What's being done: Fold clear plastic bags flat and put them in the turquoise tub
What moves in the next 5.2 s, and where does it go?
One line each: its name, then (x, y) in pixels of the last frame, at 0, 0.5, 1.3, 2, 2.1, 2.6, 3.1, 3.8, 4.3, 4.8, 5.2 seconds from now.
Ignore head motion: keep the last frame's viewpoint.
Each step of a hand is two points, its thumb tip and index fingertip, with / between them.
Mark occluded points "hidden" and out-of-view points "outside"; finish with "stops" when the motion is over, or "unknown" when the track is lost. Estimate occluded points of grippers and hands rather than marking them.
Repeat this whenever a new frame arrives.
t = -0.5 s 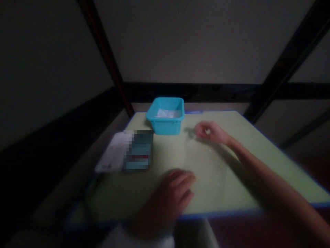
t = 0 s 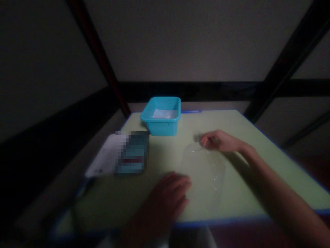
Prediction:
clear plastic bag: (203, 175) (203, 176) (203, 175) (199, 177) (198, 176) stops
left hand: (186, 198)/(193, 187) (187, 199)/(194, 188) (187, 202)/(195, 191) (193, 229)/(203, 216) (193, 232)/(203, 220) (178, 181)/(180, 164) (177, 180)/(180, 165) (170, 186)/(175, 166) (177, 187)/(180, 163) stops
right hand: (211, 146)/(202, 147) (195, 148)/(188, 149) (203, 139)/(196, 140) (189, 153)/(176, 147) (189, 155)/(174, 149) (191, 149)/(185, 149) (188, 150)/(186, 150) (186, 151)/(187, 153) (185, 149)/(186, 150) (186, 148)/(186, 149) (188, 145)/(188, 146)

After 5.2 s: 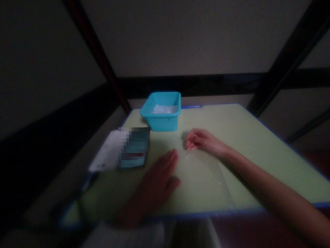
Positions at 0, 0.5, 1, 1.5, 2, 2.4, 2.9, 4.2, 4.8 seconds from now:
left hand: (176, 179)/(179, 158) (176, 179)/(180, 160) (175, 178)/(180, 158) (175, 179)/(180, 159) (175, 180)/(182, 161) (174, 179)/(181, 161) (194, 170)/(198, 152) (190, 172)/(192, 156) (180, 175)/(184, 160)
right hand: (188, 140)/(188, 141) (189, 139)/(190, 140) (186, 143)/(187, 144) (185, 145)/(186, 145) (184, 148)/(187, 149) (184, 152)/(188, 152) (191, 139)/(194, 141) (189, 144)/(192, 144) (189, 145)/(191, 144)

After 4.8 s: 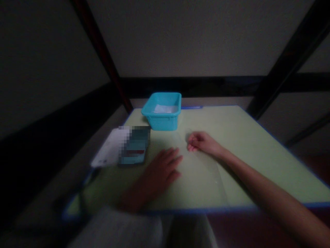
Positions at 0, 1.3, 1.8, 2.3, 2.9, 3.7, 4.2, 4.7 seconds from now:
left hand: (178, 174)/(183, 160) (188, 177)/(188, 154) (176, 182)/(179, 159) (170, 184)/(175, 162) (177, 171)/(181, 157) (166, 171)/(172, 161) (167, 173)/(173, 165) (167, 173)/(173, 164)
right hand: (188, 144)/(190, 144) (188, 144)/(190, 144) (188, 144)/(190, 144) (188, 144)/(190, 144) (188, 144)/(190, 144) (189, 145)/(189, 144) (188, 144)/(189, 144) (190, 138)/(191, 138)

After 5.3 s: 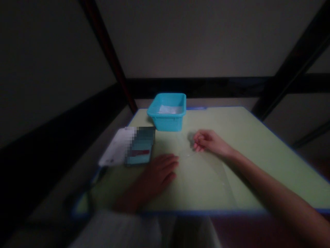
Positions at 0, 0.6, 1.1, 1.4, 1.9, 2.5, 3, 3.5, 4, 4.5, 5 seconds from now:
left hand: (174, 174)/(181, 165) (174, 174)/(180, 166) (174, 174)/(180, 166) (173, 173)/(180, 163) (180, 171)/(185, 155) (177, 170)/(186, 158) (175, 166)/(181, 159) (177, 156)/(182, 157) (187, 150)/(189, 152) (189, 154)/(191, 155) (187, 153)/(190, 154)
right hand: (194, 142)/(195, 141) (194, 143)/(195, 143) (195, 137)/(198, 138) (195, 139)/(198, 140) (193, 143)/(196, 143) (194, 137)/(194, 139) (192, 144)/(193, 150) (201, 149)/(201, 151) (231, 213)/(215, 191) (229, 208)/(214, 187) (233, 211)/(216, 193)

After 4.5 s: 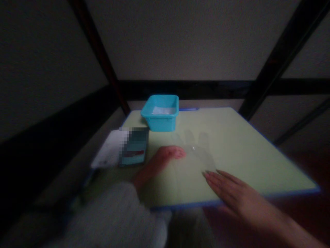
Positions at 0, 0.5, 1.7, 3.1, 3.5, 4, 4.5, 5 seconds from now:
clear plastic bag: (196, 167) (196, 168) (196, 168) (193, 146) (193, 147) (192, 149) (192, 149) (193, 145)
left hand: (183, 152)/(184, 154) (181, 151)/(183, 152) (181, 150)/(184, 156) (181, 151)/(179, 156) (182, 148)/(178, 153) (182, 148)/(179, 152) (182, 149)/(181, 151) (177, 146)/(175, 141)
right hand: (220, 200)/(206, 181) (224, 201)/(208, 187) (220, 200)/(202, 186) (207, 131)/(198, 137) (210, 148)/(207, 133) (205, 150)/(200, 132) (207, 142)/(202, 131) (205, 144)/(201, 136)

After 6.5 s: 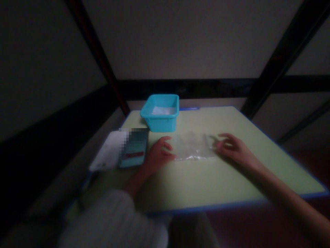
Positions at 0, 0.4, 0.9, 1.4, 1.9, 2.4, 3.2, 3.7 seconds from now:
left hand: (176, 157)/(171, 141) (176, 159)/(172, 142) (176, 159)/(174, 142) (175, 158)/(176, 141) (176, 156)/(176, 142) (174, 157)/(176, 144) (174, 158)/(180, 152) (174, 157)/(178, 153)
right hand: (216, 148)/(218, 137) (216, 155)/(218, 139) (216, 156)/(217, 139) (215, 156)/(215, 138) (216, 157)/(211, 141) (218, 158)/(212, 145) (218, 167)/(213, 163) (217, 179)/(210, 171)

